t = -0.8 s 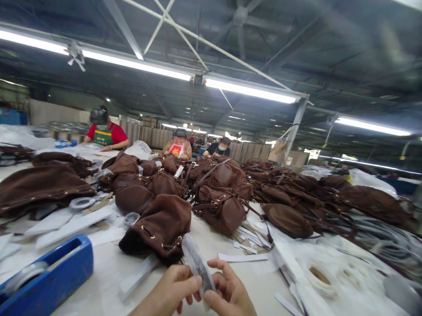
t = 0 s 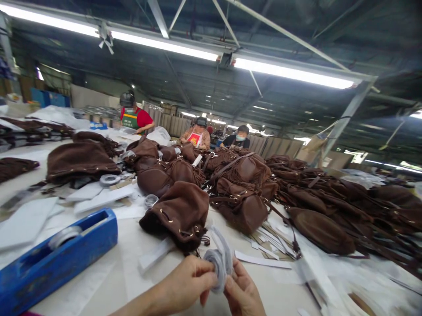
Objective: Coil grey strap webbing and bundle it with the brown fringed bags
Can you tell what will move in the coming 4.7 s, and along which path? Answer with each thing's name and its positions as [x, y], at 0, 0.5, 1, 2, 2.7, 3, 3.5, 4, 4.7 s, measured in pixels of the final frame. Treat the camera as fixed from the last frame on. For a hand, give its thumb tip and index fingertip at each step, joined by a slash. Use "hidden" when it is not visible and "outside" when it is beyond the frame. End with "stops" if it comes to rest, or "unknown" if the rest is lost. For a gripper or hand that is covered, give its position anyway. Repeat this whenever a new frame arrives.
coiled grey wrapped strap: [218, 262] [206, 241] [216, 257] [210, 249] [210, 251] [210, 251] [208, 251] [210, 251] [210, 255]
short cardboard strip: outside outside outside [267, 296] [273, 307] stops
long cardboard strip: [263, 262] [263, 262] [263, 262] [263, 262] [252, 257] [250, 255] [248, 238] [265, 267] [231, 280]
left hand: [216, 278]/[213, 296] [211, 255]/[210, 261] [221, 266]/[222, 270] [213, 255]/[215, 260] [211, 253]/[214, 258] [212, 252]/[216, 257] [211, 255]/[214, 259] [212, 255]/[215, 261] [216, 260]/[216, 263]
right hand: [227, 277]/[220, 256] [201, 262]/[209, 237] [253, 295]/[242, 268] [272, 288]/[268, 295] [261, 259]/[256, 265] [260, 255]/[255, 260] [256, 244]/[255, 249] [254, 244]/[253, 248] [229, 275]/[234, 287]

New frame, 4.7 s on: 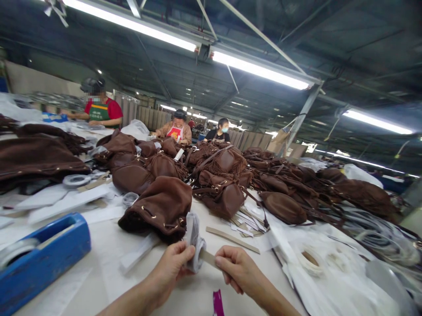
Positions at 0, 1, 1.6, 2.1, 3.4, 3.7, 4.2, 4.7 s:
long cardboard strip: [214, 262] [207, 260] [198, 252] [202, 250] [202, 258] [211, 278] [202, 269] [203, 272]
left hand: [200, 247]/[200, 250] [199, 247]/[194, 252] [192, 239]/[194, 244] [190, 234]/[195, 237] [195, 255]/[195, 255] [194, 265]/[198, 263] [197, 264]/[201, 260] [196, 265]/[201, 259]
right hand: [212, 258]/[217, 267] [205, 258]/[207, 265] [200, 252]/[201, 260] [206, 253]/[208, 257] [194, 252]/[194, 261] [193, 253]/[196, 258] [191, 256]/[191, 250] [195, 259]/[195, 243]

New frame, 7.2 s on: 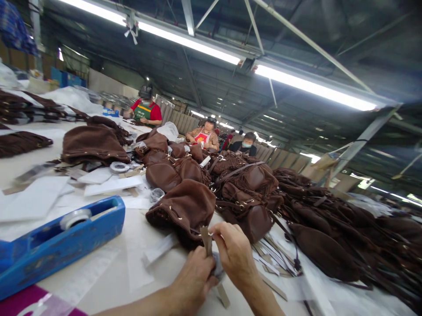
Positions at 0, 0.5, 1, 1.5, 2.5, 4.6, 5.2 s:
coiled grey wrapped strap: hidden [221, 260] [224, 269] [224, 271] [224, 266] hidden [228, 272]
long cardboard strip: [209, 248] [212, 244] [205, 240] [213, 235] [209, 245] hidden [228, 255]
right hand: [218, 233]/[213, 239] [221, 223]/[223, 229] [213, 242]/[212, 249] [223, 231]/[220, 242] [226, 297]/[224, 286] unknown

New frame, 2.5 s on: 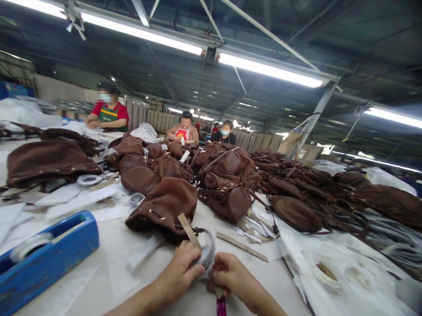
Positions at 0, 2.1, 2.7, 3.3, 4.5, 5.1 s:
coiled grey wrapped strap: [206, 250] hidden [211, 254] [201, 261] [207, 255] [209, 258]
long cardboard strip: [191, 235] hidden [209, 239] [202, 251] [204, 246] [207, 248]

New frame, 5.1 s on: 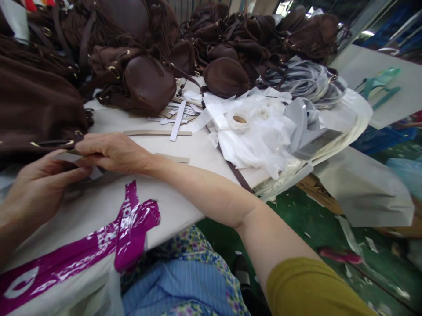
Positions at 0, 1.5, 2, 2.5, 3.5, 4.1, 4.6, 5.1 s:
coiled grey wrapped strap: [86, 167] hidden hidden [86, 163] [72, 172] [68, 170] [55, 167] [58, 161]
long cardboard strip: [70, 157] hidden hidden [79, 157] [72, 159] [76, 158] [66, 175] [65, 172]

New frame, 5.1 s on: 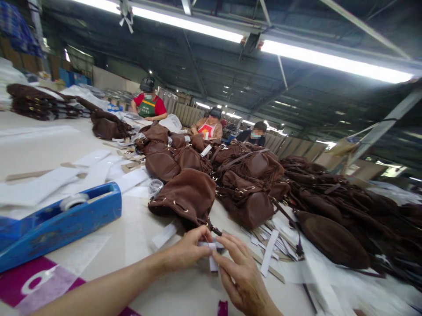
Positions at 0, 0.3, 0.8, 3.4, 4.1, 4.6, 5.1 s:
coiled grey wrapped strap: [214, 246] [218, 237] [217, 242] hidden hidden hidden [220, 247]
long cardboard strip: [213, 256] [215, 250] [212, 248] hidden hidden hidden [217, 258]
right hand: [224, 267]/[210, 254] [224, 254]/[223, 259] [218, 253]/[221, 260] outside outside unknown

